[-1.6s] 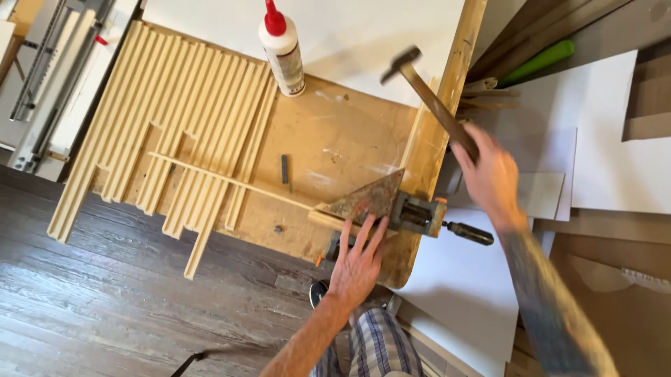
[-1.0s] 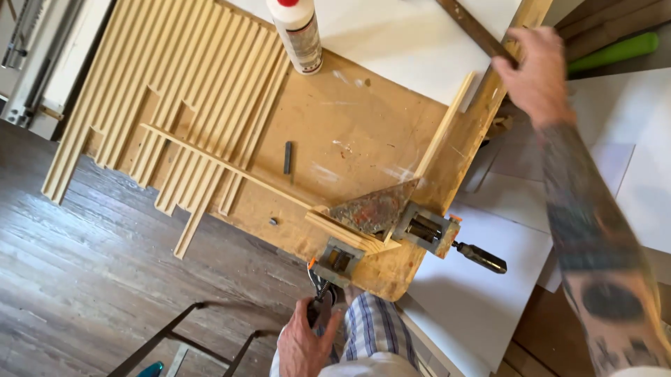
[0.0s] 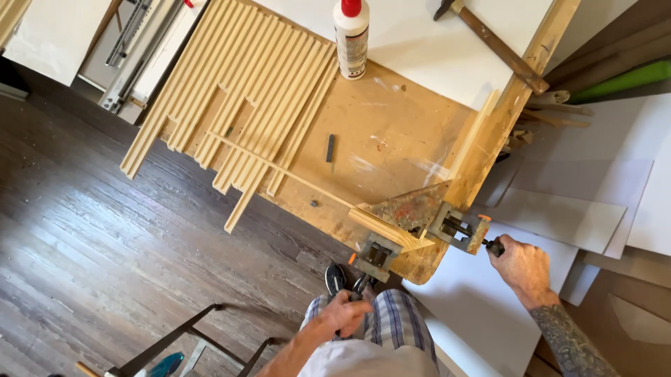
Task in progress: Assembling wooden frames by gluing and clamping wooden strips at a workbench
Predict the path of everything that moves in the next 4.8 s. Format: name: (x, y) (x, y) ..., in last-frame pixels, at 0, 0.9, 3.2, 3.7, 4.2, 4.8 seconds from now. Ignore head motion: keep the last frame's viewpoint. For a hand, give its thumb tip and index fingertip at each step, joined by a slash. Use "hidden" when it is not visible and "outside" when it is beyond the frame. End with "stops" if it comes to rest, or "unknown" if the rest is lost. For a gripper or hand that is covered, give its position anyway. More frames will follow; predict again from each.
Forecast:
black clamp screw handle: (497, 248) (516, 262) hidden hidden hidden (511, 245)
left hand: (374, 308)/(357, 323) (345, 301)/(356, 320) outside outside outside (377, 218)/(385, 189)
right hand: (495, 252)/(502, 250) (508, 269)/(520, 258) unknown

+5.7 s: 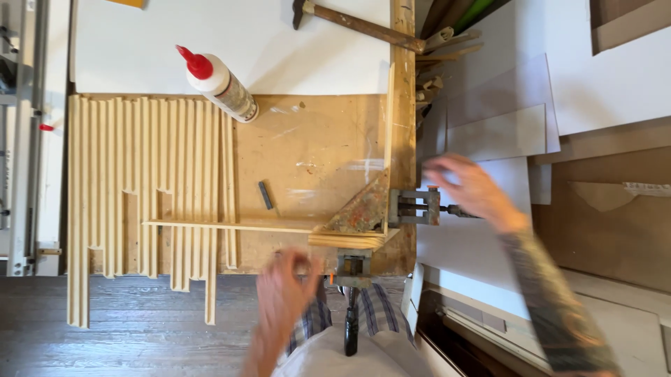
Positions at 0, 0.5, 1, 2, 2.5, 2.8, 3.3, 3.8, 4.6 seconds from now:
L-shaped wooden frame corner: (304, 229) (304, 229) (304, 229) (333, 232) (364, 248) (259, 202) outside outside outside
paint-stained triangular plate: (364, 209) (364, 209) (364, 209) (328, 174) (318, 185) stops
left hand: (317, 257)/(308, 262) (365, 332)/(349, 327) (346, 326)/(370, 330) (339, 201)/(317, 159) (331, 247)/(349, 238) (197, 337)/(152, 258) outside outside outside
right hand: (429, 176)/(424, 167) (483, 209)/(481, 210) (481, 224)/(483, 208) (384, 162)/(394, 150) (403, 162)/(418, 116) (409, 175)/(383, 153) outside outside unknown

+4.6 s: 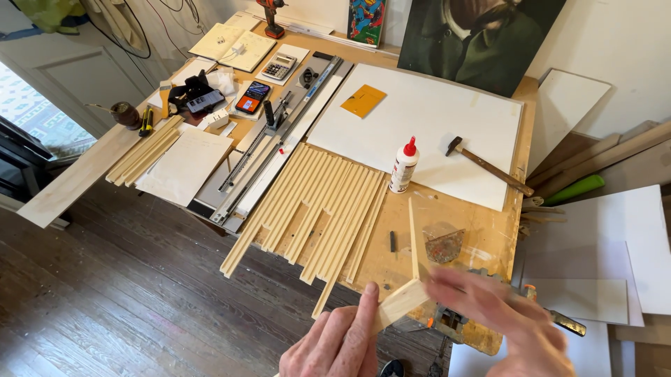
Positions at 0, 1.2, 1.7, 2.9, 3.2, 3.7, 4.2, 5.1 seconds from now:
L-shaped wooden frame corner: (407, 296) (437, 368) (434, 372) (412, 357) (401, 350) (392, 336) (387, 328) (248, 320)
left hand: (358, 315)/(371, 282) (397, 344)/(406, 325) (388, 344)/(404, 328) (361, 351)/(384, 323) (353, 349)/(375, 319) (347, 341)/(365, 310) (335, 333)/(352, 308) (237, 331)/(230, 310)
right hand: outside/(466, 300) (476, 362)/(376, 274) (457, 319)/(405, 247) (457, 370)/(470, 351) (463, 373)/(430, 343) (438, 348)/(430, 340) (425, 303)/(433, 284) (415, 218)/(419, 203)

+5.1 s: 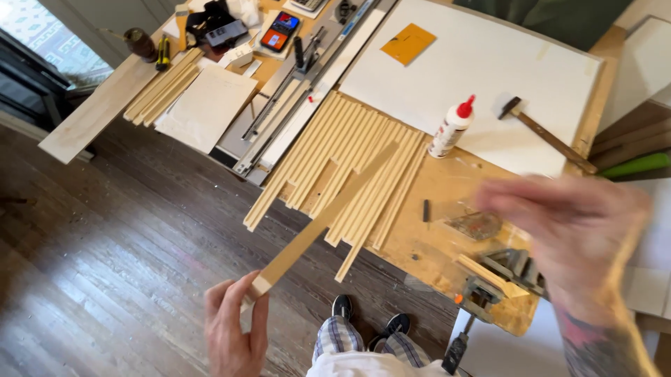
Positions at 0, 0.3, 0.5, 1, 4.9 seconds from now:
L-shaped wooden frame corner: (270, 276) (269, 242) (279, 225) (299, 210) hidden
yellow and black utility knife: (163, 53) (163, 53) (163, 53) (163, 53) (221, 51)
left hand: (263, 295)/(256, 273) (269, 262)/(261, 252) (280, 243)/(272, 233) (297, 228)/(291, 221) (220, 83)/(205, 69)
right hand: (491, 205)/(500, 187) (507, 247)/(482, 281) (496, 266)/(474, 290) (476, 287)/(447, 302) (275, 117)/(292, 103)

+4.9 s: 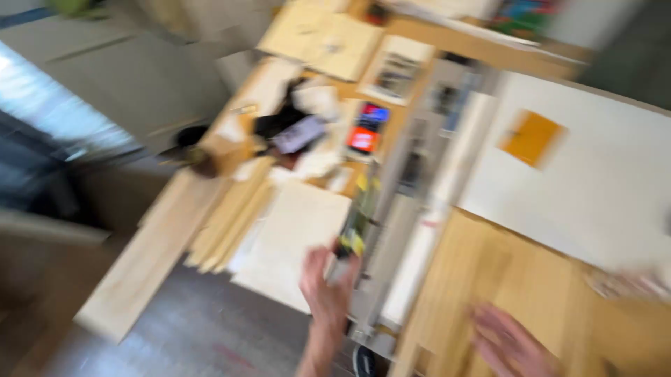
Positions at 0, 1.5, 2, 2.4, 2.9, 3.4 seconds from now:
yellow and black utility knife: (356, 215) outside outside outside outside outside
left hand: (354, 256)/(335, 242) outside outside outside outside outside
right hand: (467, 331)/(470, 290) outside outside outside outside outside

